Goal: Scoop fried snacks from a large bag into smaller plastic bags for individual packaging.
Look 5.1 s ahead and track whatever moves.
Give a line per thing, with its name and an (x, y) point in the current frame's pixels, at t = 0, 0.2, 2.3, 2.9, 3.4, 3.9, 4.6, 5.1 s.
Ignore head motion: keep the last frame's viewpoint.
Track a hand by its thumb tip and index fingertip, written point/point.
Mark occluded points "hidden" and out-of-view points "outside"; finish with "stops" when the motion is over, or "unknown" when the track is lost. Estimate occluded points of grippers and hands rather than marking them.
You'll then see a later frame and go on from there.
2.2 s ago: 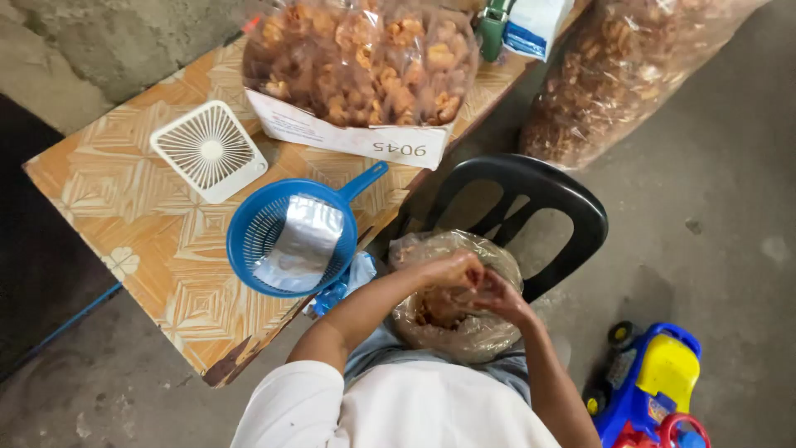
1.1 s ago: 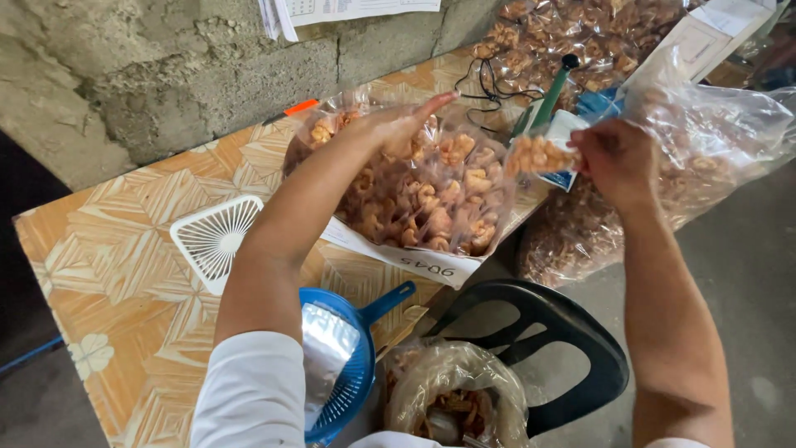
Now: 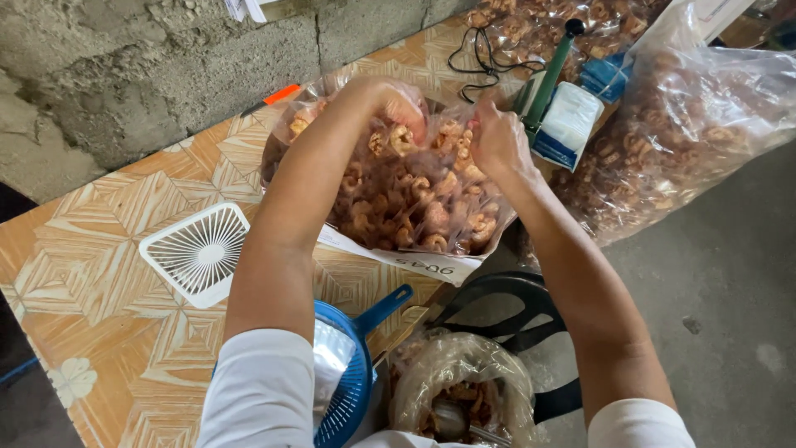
small clear plastic snack bag: hidden hidden (327, 374) (322, 384) (351, 375) outside (490, 431) (485, 406)
metal scoop: (453, 421) (453, 421) (460, 407) (455, 397) (464, 423) (460, 435) (483, 406) (535, 372)
left hand: (418, 146)/(419, 112) (407, 158)/(425, 123) outside/(308, 443) (280, 374)/(278, 383) (335, 363)/(314, 393) outside (486, 430)/(469, 422) (496, 407)/(491, 397)
right hand: (477, 128)/(478, 117) (466, 138)/(464, 124) (495, 415)/(485, 392) (479, 398)/(470, 385) (480, 429)/(469, 420) (486, 433)/(473, 430) (510, 408)/(503, 395) (565, 363)/(558, 354)

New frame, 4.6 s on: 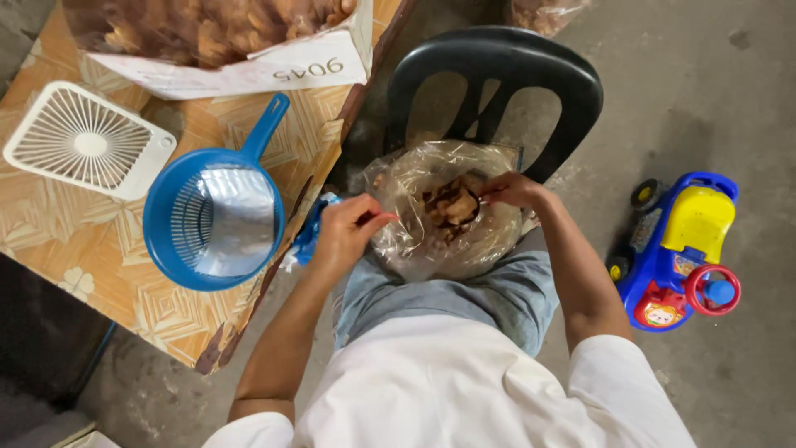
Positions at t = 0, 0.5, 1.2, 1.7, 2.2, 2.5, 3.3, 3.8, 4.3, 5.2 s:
small clear plastic snack bag: (400, 214) (433, 201) (435, 203) (429, 221) (426, 220) (419, 210) (435, 156) outside outside outside
metal scoop: (458, 205) (471, 149) (448, 175) (450, 187) (469, 189) (426, 222) stops
left hand: (394, 213)/(379, 213) (444, 198)/(438, 191) (439, 198)/(432, 193) (441, 218)/(438, 213) (441, 212)/(438, 207) (436, 209)/(437, 203) (436, 199)/(440, 164) (361, 217)/(325, 158) (283, 299)/(212, 247) (276, 282)/(237, 237)
right hand: (484, 198)/(477, 190) (506, 129)/(499, 122) (464, 147)/(461, 150) (463, 162)/(463, 165) (504, 178)/(510, 175) (474, 176)/(461, 167) (434, 184)/(421, 134) outside outside (407, 120)/(392, 113)

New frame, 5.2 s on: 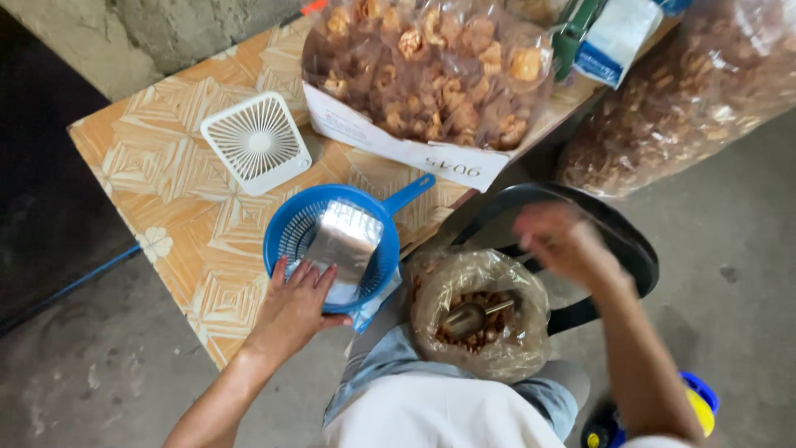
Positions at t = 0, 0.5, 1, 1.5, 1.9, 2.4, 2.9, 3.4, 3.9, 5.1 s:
small clear plastic snack bag: hidden (335, 264) (356, 266) (373, 256) (436, 257) (539, 309) (499, 297) (511, 308) (499, 307) (500, 297)
metal scoop: (466, 320) (461, 316) (497, 304) (491, 315) (479, 331) (489, 324) (538, 303) (543, 285) (526, 290) (506, 308)
left hand: (347, 326)/(333, 272) (330, 323)/(326, 310) (325, 249)/(319, 252) (382, 222)/(357, 221) (446, 239)/(445, 234) (533, 297)/(530, 302) (501, 309)/(493, 303) (524, 304)/(525, 296) (505, 302)/(505, 299) (490, 328)/(495, 291)
right hand: (527, 244)/(516, 233) (487, 309)/(482, 294) (513, 306)/(510, 293) (490, 318)/(484, 313) (485, 331)/(476, 320) (510, 326)/(505, 318) (573, 313)/(565, 302) (567, 273)/(563, 272) (542, 274)/(543, 274) (526, 288)/(519, 279)

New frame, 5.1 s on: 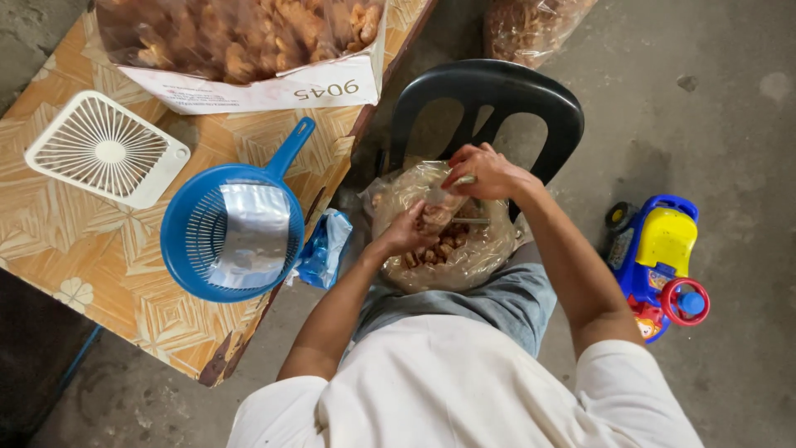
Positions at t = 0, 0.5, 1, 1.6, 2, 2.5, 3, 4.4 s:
small clear plastic snack bag: (437, 213) (438, 230) (408, 239) (353, 174) outside (110, 17) (112, 14) (91, 19)
metal scoop: (453, 219) (453, 219) (453, 219) (429, 227) (434, 227) (433, 223) stops
left hand: (442, 245)/(437, 207) (446, 257)/(449, 221) (417, 241)/(422, 226) (360, 161)/(360, 153) outside outside outside (235, 271)/(212, 194)
right hand: (451, 195)/(443, 188) (459, 231)/(451, 216) (480, 214)/(477, 199) (456, 246)/(446, 235) (463, 236)/(456, 225) (451, 237)/(446, 227) (451, 239)/(444, 234) (457, 198)/(456, 190)

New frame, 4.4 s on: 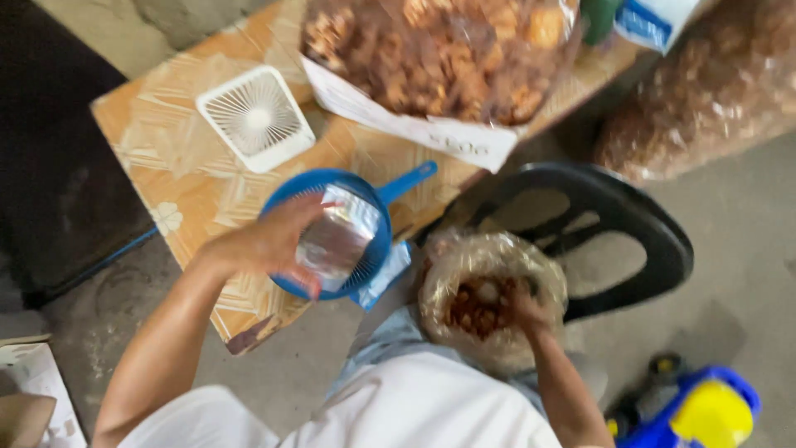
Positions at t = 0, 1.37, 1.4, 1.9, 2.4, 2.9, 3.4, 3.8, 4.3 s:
small clear plastic snack bag: hidden (347, 255) (347, 253) (360, 250) (491, 269) (563, 284) (536, 321) (520, 268) (512, 276)
metal scoop: (488, 292) (497, 309) (495, 306) (501, 307) (491, 312) (512, 297) (539, 304) (580, 308) (564, 307)
left hand: (327, 280)/(336, 201) (308, 268)/(322, 263) (309, 263)/(317, 259) (351, 230)/(343, 226) (483, 269)/(485, 266) (565, 307)/(564, 307) (525, 309)/(534, 314) (507, 276)/(497, 274) (498, 286)/(490, 283)
right hand: (525, 286)/(526, 278) (492, 322)/(492, 307) (495, 320)/(494, 306) (499, 325)/(495, 312) (508, 320)/(508, 317) (530, 312)/(526, 302) (569, 318)/(565, 307) (620, 323)/(613, 307) (605, 314)/(599, 302)

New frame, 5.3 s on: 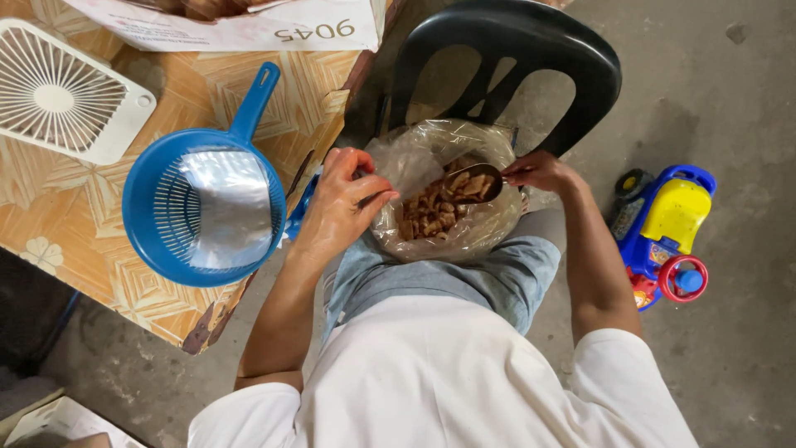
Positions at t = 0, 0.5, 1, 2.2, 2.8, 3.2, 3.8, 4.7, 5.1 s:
small clear plastic snack bag: (404, 168) (382, 173) (400, 186) (439, 205) (443, 199) (434, 205) (436, 198) (431, 192) (424, 196)
metal scoop: (473, 185) (450, 192) (448, 194) (479, 164) (477, 159) (475, 167) (484, 167) (503, 145) (478, 186)
left hand: (394, 192)/(387, 191) (382, 193)/(374, 195) (389, 195)/(385, 194) (452, 199)/(454, 191) (454, 188)/(451, 181) (458, 192)/(452, 188) (462, 194)/(458, 184) (448, 185)/(448, 173) (441, 185)/(440, 175)
right hand: (505, 182)/(503, 171) (459, 190)/(455, 181) (475, 190)/(470, 180) (508, 146)/(497, 134) (494, 139)/(484, 135) (499, 154)/(489, 144) (514, 167)/(507, 153) (541, 155)/(539, 138) (510, 189)/(508, 177)

